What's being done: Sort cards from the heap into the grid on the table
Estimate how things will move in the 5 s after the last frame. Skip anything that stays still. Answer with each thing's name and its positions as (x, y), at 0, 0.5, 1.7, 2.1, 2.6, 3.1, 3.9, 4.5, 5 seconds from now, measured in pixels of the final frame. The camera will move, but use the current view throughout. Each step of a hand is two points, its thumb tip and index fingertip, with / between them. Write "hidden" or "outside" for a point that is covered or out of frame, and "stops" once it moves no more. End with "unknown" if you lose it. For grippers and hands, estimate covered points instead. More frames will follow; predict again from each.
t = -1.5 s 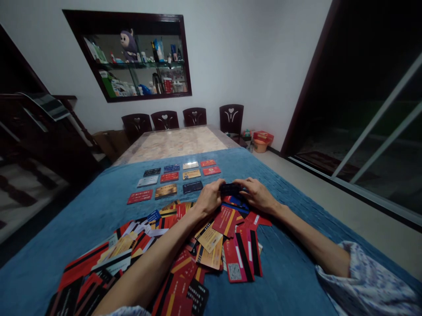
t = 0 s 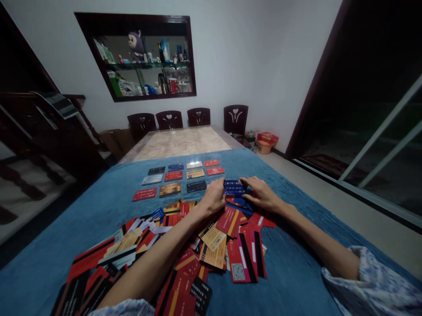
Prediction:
blue card with white lettering: (233, 187) (232, 187) (199, 184) (185, 180) (177, 171) (174, 168) stops
left hand: (223, 195)/(228, 184) (222, 195)/(224, 188) (190, 193)/(193, 187) (177, 188)/(180, 181) (171, 180)/(172, 175) (168, 175)/(170, 170) stops
right hand: (242, 194)/(237, 181) (241, 194)/(235, 182) (211, 191)/(210, 185) (197, 184)/(196, 179) (188, 177)/(187, 172) (184, 171)/(183, 167) stops

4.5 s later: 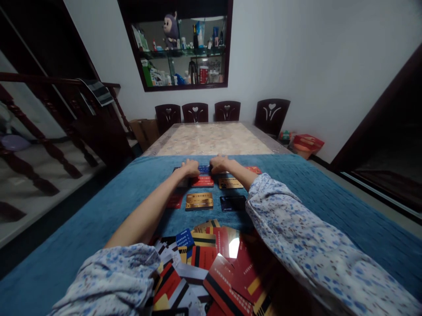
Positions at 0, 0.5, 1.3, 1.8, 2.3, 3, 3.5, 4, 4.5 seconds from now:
red card with gold stripe: (295, 282) (295, 282) (295, 282) (295, 282) (295, 282) (295, 282) (286, 276) (279, 258) (269, 239)
left hand: (196, 175)/(197, 173) (196, 173)/(197, 171) (214, 182)/(215, 186) (236, 204)/(240, 208) (284, 260)/(279, 253) outside/(296, 286) (283, 303)/(271, 291) (266, 284)/(264, 279) (254, 240)/(264, 236)
right hand: (215, 172)/(212, 170) (215, 173)/(213, 168) (238, 178)/(236, 180) (263, 204)/(262, 206) (291, 235)/(289, 236) (309, 268)/(288, 262) (309, 286)/(291, 272) (304, 280)/(286, 270) (299, 246)/(285, 242)

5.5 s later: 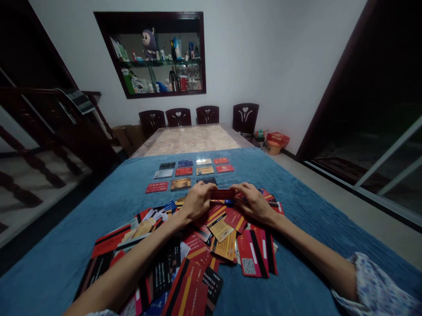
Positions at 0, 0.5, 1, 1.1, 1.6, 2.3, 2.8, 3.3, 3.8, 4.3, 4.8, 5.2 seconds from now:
red card with gold stripe: (224, 194) (224, 195) (223, 194) (223, 194) (219, 195) (189, 197) (160, 193) (154, 189) stops
left hand: (209, 192)/(217, 191) (210, 194)/(216, 190) (212, 198)/(216, 191) (212, 200)/(216, 190) (205, 202)/(213, 190) (177, 206)/(185, 194) (152, 201)/(159, 191) (145, 197)/(154, 189) (146, 197)/(154, 191) (146, 197)/(154, 191) (147, 196)/(153, 194) (159, 198)/(166, 193)
right hand: (237, 197)/(229, 189) (234, 199)/(226, 188) (234, 198)/(226, 185) (234, 198)/(227, 185) (229, 201)/(222, 186) (200, 203)/(195, 190) (172, 200)/(172, 187) (164, 196)/(166, 187) (165, 194)/(167, 188) (163, 193)/(167, 188) (174, 191)/(173, 185) (203, 194)/(200, 190)

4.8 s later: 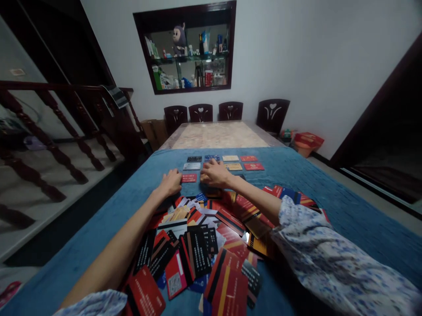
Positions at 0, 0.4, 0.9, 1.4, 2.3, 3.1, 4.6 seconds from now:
red card with gold stripe: (270, 219) (270, 219) (270, 219) (270, 219) (262, 215) (261, 209) (257, 199)
left hand: (178, 184)/(182, 182) (190, 187)/(196, 182) (233, 205)/(236, 201) (254, 218)/(258, 216) (261, 224)/(258, 221) (250, 205)/(254, 206) (243, 205)/(252, 191)
right hand: (204, 182)/(202, 176) (233, 188)/(229, 184) (272, 207)/(262, 205) (285, 220)/(266, 212) (271, 222)/(260, 211) (271, 206)/(265, 206) (265, 207)/(257, 188)

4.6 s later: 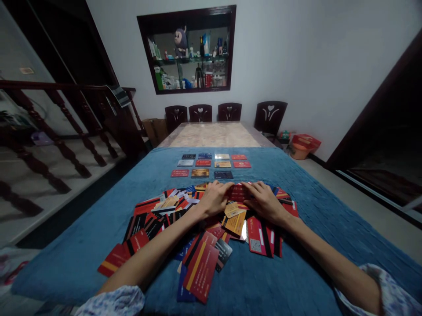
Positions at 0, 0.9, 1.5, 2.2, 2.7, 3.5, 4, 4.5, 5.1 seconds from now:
red card with gold stripe: (238, 192) (225, 190) (205, 182) (178, 170) (176, 171) (178, 172) stops
left hand: (225, 197)/(234, 185) (216, 197)/(222, 185) (194, 190)/(202, 178) (171, 177)/(177, 171) (171, 178)/(174, 176) (172, 179)/(176, 177) (173, 180)/(177, 174) (174, 182)/(179, 176) (205, 196)/(211, 191)
right hand: (245, 199)/(239, 182) (234, 197)/(232, 183) (212, 190)/(212, 179) (186, 177)/(189, 169) (184, 178)/(186, 172) (186, 178)/(187, 174) (186, 176)/(188, 172) (204, 175)/(203, 173) (229, 193)/(228, 193)

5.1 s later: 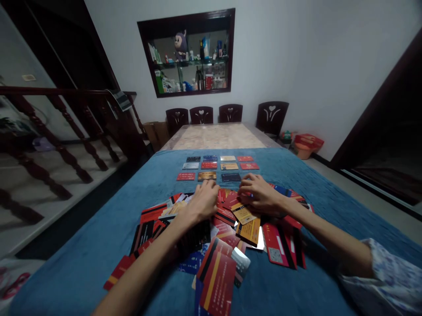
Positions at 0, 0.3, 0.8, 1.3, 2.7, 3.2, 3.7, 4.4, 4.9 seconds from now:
gold VIP card: (243, 213) (243, 213) (243, 211) (238, 205) (233, 192) (231, 192) (229, 195) stops
left hand: (214, 200)/(220, 195) (245, 218)/(239, 212) (238, 218)/(234, 217) (228, 208)/(228, 209) (219, 198)/(230, 195) (218, 197)/(228, 191) (223, 199)/(229, 196) (216, 205)/(226, 192) (216, 204)/(223, 191)
right hand: (240, 196)/(238, 197) (248, 203)/(245, 203) (249, 206)/(243, 204) (245, 209)/(237, 204) (242, 191)/(241, 192) (235, 190)/(231, 188) (232, 196)/(228, 194) (239, 200)/(230, 191) (240, 204)/(229, 188)

